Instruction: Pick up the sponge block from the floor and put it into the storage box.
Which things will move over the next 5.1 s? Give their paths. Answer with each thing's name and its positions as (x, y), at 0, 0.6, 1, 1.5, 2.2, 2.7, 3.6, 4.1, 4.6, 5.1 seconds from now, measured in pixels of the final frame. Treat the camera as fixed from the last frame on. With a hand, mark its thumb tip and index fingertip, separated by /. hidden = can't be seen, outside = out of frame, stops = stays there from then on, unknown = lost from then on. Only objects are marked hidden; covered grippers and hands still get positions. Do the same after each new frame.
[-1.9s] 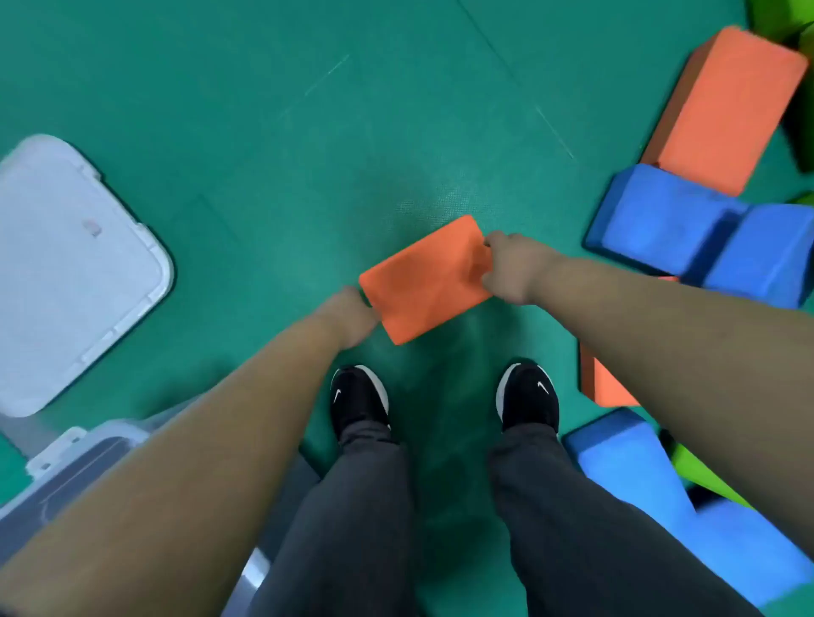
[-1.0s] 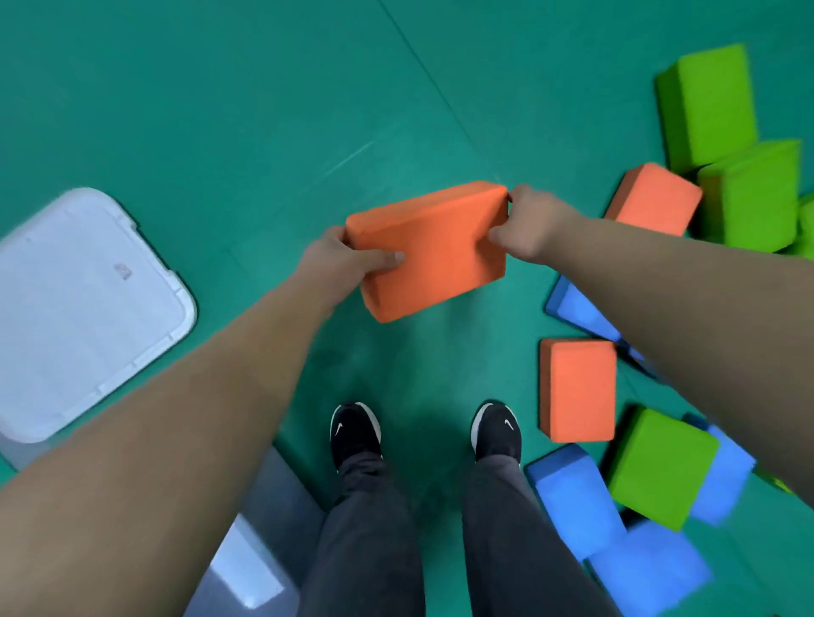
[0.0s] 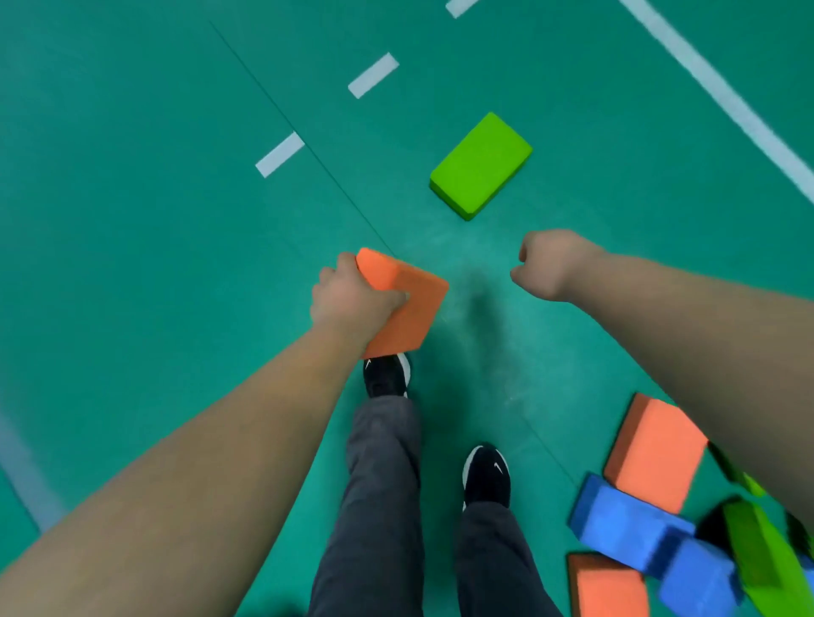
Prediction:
orange sponge block: (401, 303) (389, 196) (398, 178) (393, 170) (393, 181) (282, 202) outside outside outside outside
green sponge block: (481, 165) (481, 165) (481, 165) (472, 168) (466, 165) (377, 142) (165, 613) outside outside outside
left hand: (406, 294)/(359, 272) (397, 192)/(364, 177) (409, 195)/(387, 170) (413, 179)/(386, 159) (410, 190)/(386, 167) (298, 186)/(267, 189) outside outside outside outside
right hand: (519, 266)/(531, 263) (485, 161)/(496, 159) (486, 162)/(495, 159) (461, 167)/(499, 112) (462, 154)/(494, 115) (372, 133)/(370, 102) outside/(117, 616) outside outside outside

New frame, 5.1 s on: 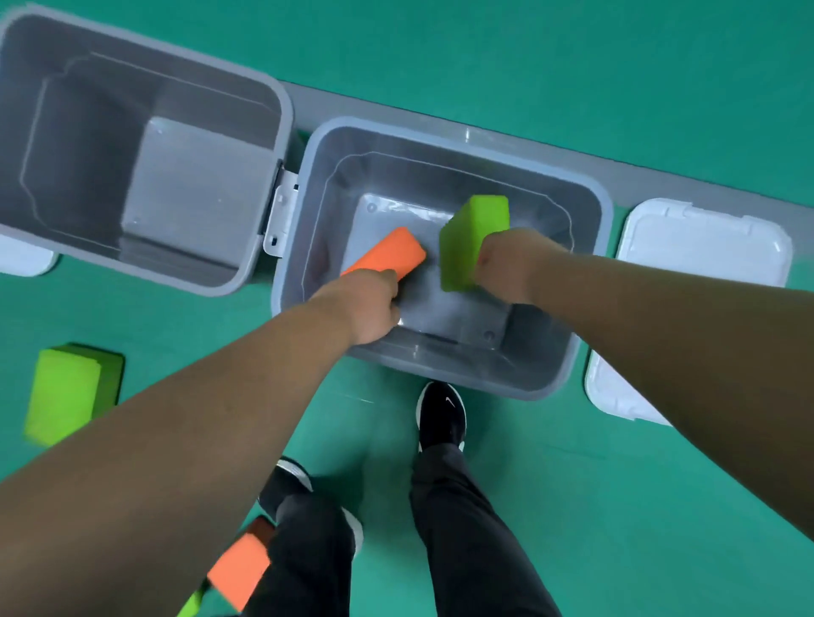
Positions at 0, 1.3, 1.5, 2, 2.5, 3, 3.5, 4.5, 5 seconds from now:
orange sponge block: (387, 258) hidden hidden hidden hidden hidden hidden (282, 329) (282, 329)
green sponge block: (473, 242) (488, 293) stops
orange sponge block: (242, 566) (242, 566) (242, 566) (242, 566) (258, 577) (250, 588) outside (151, 277) (367, 231)
blue sponge block: (189, 494) (189, 494) (189, 494) (189, 494) (182, 493) (181, 511) (117, 523) (303, 244) (467, 221)
left hand: (391, 307)/(388, 292) outside outside (195, 605)/(187, 587) (226, 575)/(229, 558) (233, 606)/(203, 572) outside (167, 315)/(88, 263) (383, 246)/(321, 196)
right hand: (496, 274)/(492, 278) (62, 561)/(58, 569) (53, 589)/(70, 577) (142, 532)/(127, 516) (175, 517)/(129, 488) (166, 544)/(116, 514) (89, 555)/(56, 530) (294, 280)/(315, 196) (469, 239)/(520, 187)

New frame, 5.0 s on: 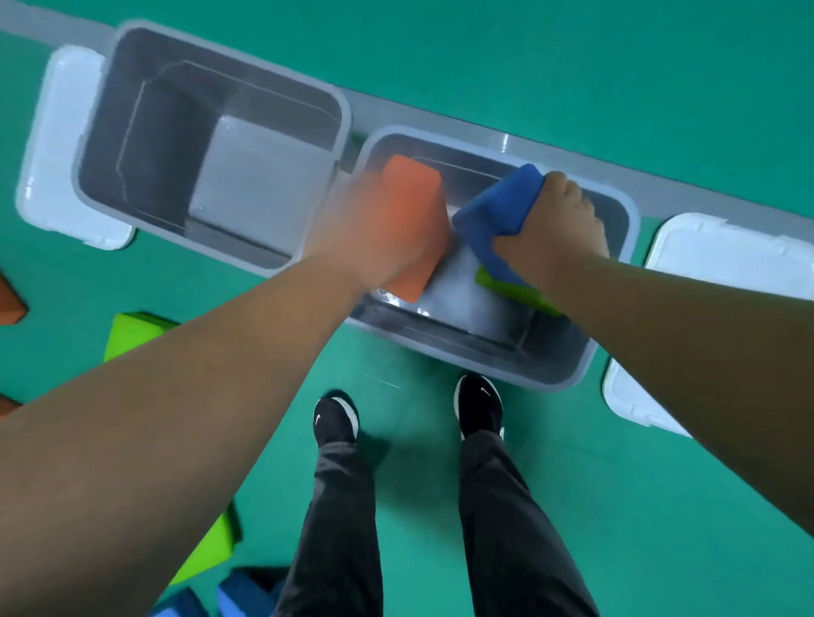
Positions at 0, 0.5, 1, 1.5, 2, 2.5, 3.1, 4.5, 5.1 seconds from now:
orange sponge block: (410, 226) (421, 215) (412, 275) (406, 285) stops
blue sponge block: (499, 223) (493, 236) (457, 222) (481, 257) stops
green sponge block: (187, 522) (187, 522) (187, 522) (187, 522) (187, 522) (187, 522) (187, 522) (176, 583) outside
left hand: (423, 240)/(374, 195) (422, 254)/(385, 197) (389, 272)/(364, 251) (283, 337)/(278, 337) (153, 536)/(139, 561) outside outside outside outside
right hand: (498, 239)/(548, 196) (475, 237)/(525, 206) (483, 239)/(500, 237) (348, 284)/(358, 282) (121, 460)/(132, 450) outside/(97, 603) (124, 604)/(120, 597) (177, 590)/(148, 599) outside

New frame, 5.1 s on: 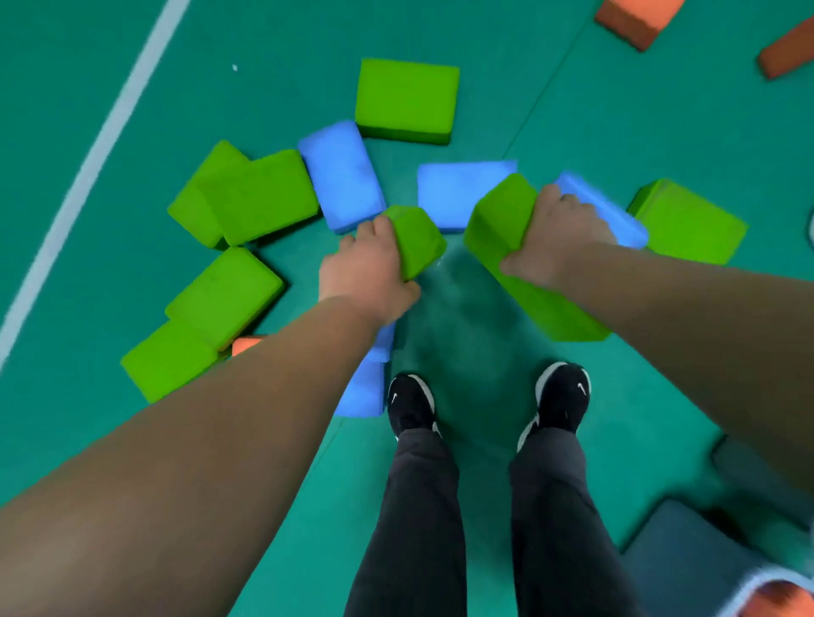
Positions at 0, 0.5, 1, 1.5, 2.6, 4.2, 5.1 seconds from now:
green sponge block: (410, 242) (689, 292) outside outside outside stops
green sponge block: (528, 258) (764, 367) outside outside outside stops
blue sponge block: (382, 341) (382, 341) (382, 341) (382, 341) (382, 341) (382, 341) (324, 331)
left hand: (412, 286)/(384, 245) (663, 336)/(644, 279) outside outside outside (322, 360)/(320, 366) (325, 366)/(322, 338)
right hand: (503, 264)/(545, 211) (749, 364)/outside outside outside outside (390, 342)/(394, 340) (354, 341)/(347, 294)

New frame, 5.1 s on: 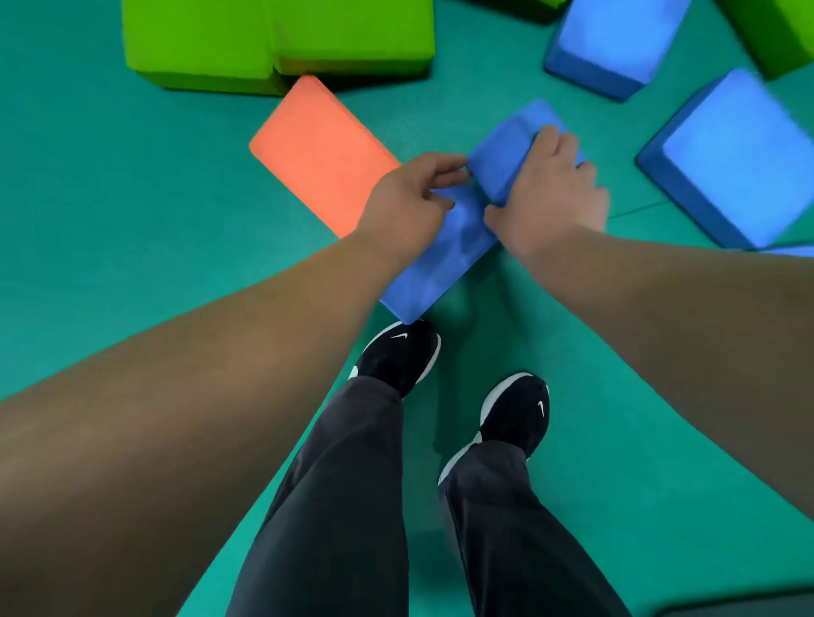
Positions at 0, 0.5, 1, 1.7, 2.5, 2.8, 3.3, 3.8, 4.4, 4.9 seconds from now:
blue sponge block: (519, 153) (582, 167) (594, 164) outside outside outside outside outside outside outside
blue sponge block: (439, 254) (449, 250) (456, 260) outside outside outside outside outside outside outside
left hand: (428, 213)/(454, 175) (436, 217)/(464, 174) (444, 264)/(471, 200) (777, 275)/outside outside outside outside outside outside outside
right hand: (490, 216)/(548, 143) (550, 218)/(616, 170) (567, 210)/(630, 160) outside outside outside outside outside outside outside

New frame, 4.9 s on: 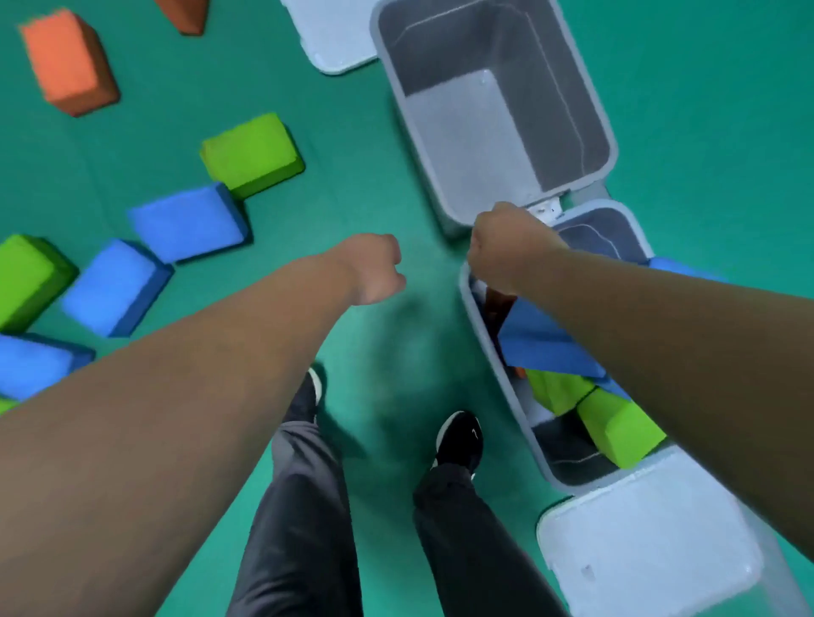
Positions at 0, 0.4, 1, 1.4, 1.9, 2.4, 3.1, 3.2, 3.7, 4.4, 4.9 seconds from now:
orange sponge block: (163, 509) (163, 509) (163, 509) (163, 509) (163, 509) (170, 495) (169, 504) (161, 511) (38, 577) (72, 391) (357, 206)
green sponge block: (31, 535) (31, 535) (31, 535) (31, 535) (31, 535) (31, 535) (13, 543) (8, 540) outside (90, 353) (433, 188)
left hand: (396, 274)/(391, 254) (205, 373)/(201, 371) outside outside (85, 611)/(86, 612) (129, 559)/(113, 584) (110, 565)/(114, 581) (95, 569)/(99, 585) outside outside (325, 241)/(308, 178)
right hand: (482, 248)/(485, 249) (247, 314)/(253, 300) outside outside (43, 518)/(57, 505) (46, 577)/(40, 593) (7, 597)/(10, 601) (5, 589)/(5, 604) outside outside (402, 212)/(428, 145)

